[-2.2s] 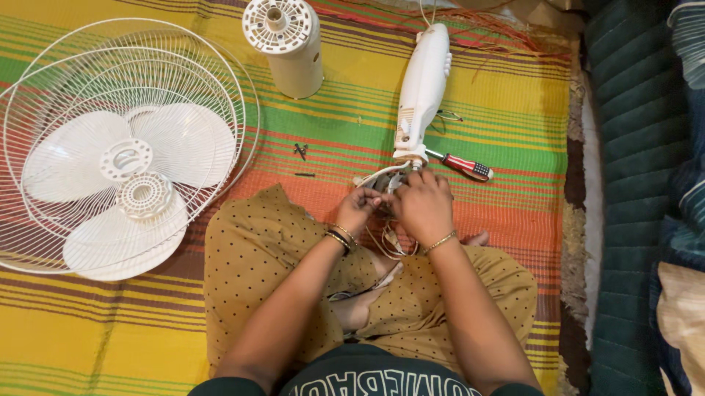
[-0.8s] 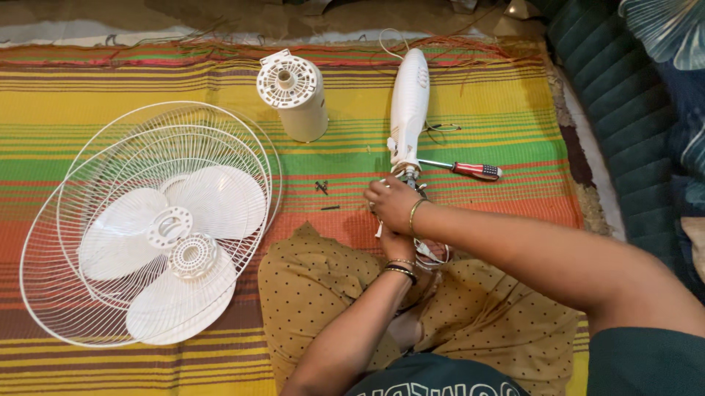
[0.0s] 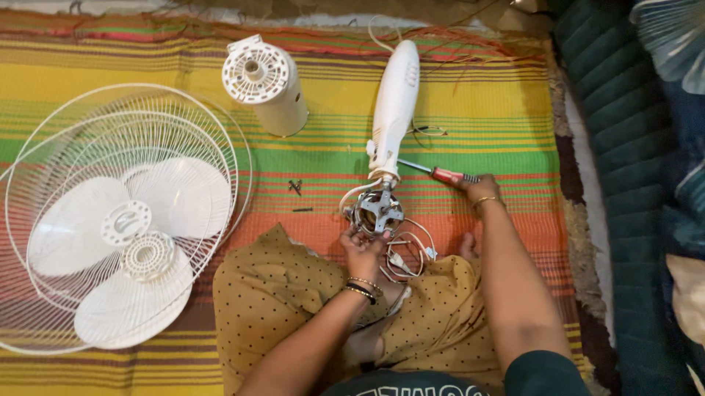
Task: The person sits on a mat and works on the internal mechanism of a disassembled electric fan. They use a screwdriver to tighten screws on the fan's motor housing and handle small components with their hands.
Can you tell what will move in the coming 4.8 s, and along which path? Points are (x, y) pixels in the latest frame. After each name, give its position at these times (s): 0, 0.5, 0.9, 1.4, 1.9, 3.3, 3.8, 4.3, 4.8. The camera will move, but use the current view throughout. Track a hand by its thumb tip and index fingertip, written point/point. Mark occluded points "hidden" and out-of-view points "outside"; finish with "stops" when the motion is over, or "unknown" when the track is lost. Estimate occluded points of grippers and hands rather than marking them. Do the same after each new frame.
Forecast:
screwdriver with stars-and-stripes handle: (439, 174) (507, 149) (422, 182) (419, 180) (412, 180) (372, 239) (375, 240) (374, 225) (394, 223)
white fan body with exposed metal motor: (389, 134) (390, 135) (391, 136) (392, 135) (391, 136) (390, 116) (382, 144) (385, 141) (390, 131)
left hand: (383, 233)/(358, 223) (390, 231)/(362, 223) (391, 231)/(363, 219) (393, 230)/(367, 216) (391, 231)/(369, 215) (394, 231)/(371, 213) (395, 222)/(376, 210) (388, 225)/(380, 216) (373, 234)/(372, 226)
right hand: (453, 178)/(475, 178) (570, 146)/(603, 120) (435, 187)/(474, 150) (430, 189)/(464, 152) (406, 185)/(457, 148) (382, 210)/(378, 191) (378, 188)/(396, 170) (383, 175)/(385, 156) (408, 188)/(407, 155)

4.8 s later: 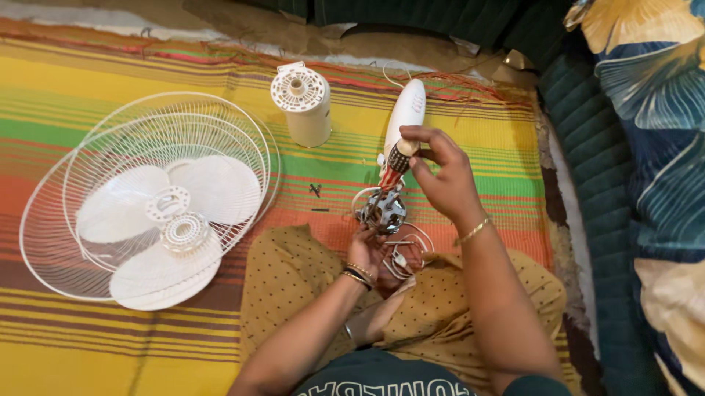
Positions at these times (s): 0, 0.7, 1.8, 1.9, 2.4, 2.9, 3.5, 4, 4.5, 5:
screwdriver with stars-and-stripes handle: (391, 176) (411, 168) (453, 170) stops
white fan body with exposed metal motor: (394, 142) (409, 138) (403, 130) (403, 130) (404, 130) (403, 130) (403, 132) stops
left hand: (372, 229)/(372, 223) (372, 220)/(375, 211) (364, 208)/(379, 208) (365, 208)/(380, 208) (365, 208)/(384, 202) (364, 208)/(385, 201) (365, 211)/(380, 206) stops
right hand: (404, 159)/(404, 134) (429, 174)/(428, 153) (376, 195)/(388, 184) (377, 198)/(388, 190) (379, 199)/(381, 186) stops

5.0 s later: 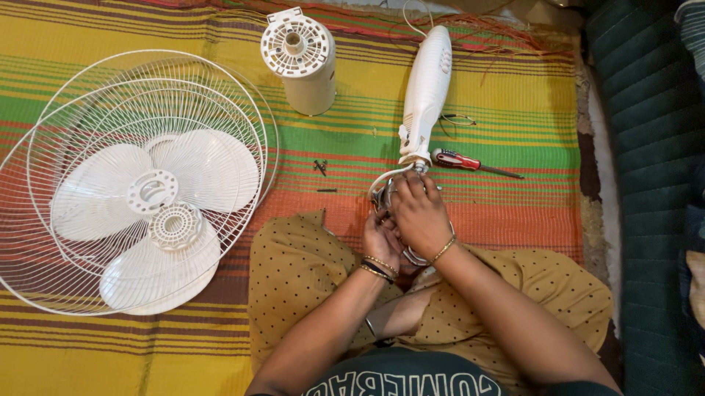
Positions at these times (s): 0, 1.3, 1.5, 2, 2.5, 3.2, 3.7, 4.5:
right hand: (397, 209)/(396, 192) (398, 204)/(402, 188) (396, 207)/(399, 190) (395, 206)/(398, 190) (394, 219)/(388, 198) (400, 216)/(401, 202) (399, 216)/(402, 207) (394, 223)/(390, 206)

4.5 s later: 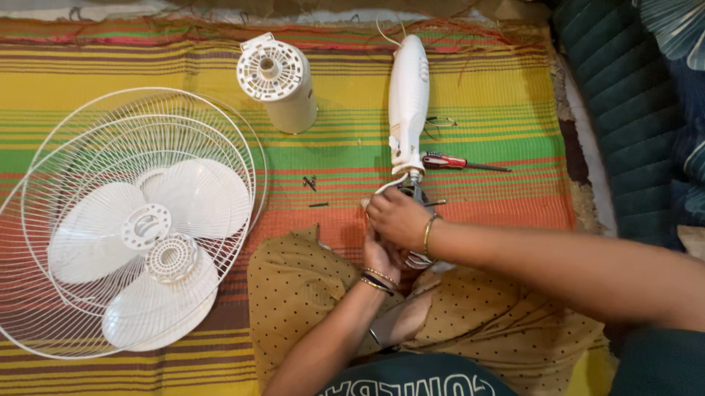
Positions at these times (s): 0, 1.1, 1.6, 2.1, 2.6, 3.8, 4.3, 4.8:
right hand: (385, 228)/(380, 211) (398, 218)/(398, 206) (398, 220)/(397, 207) (399, 221)/(399, 209) (397, 214)/(398, 206) stops

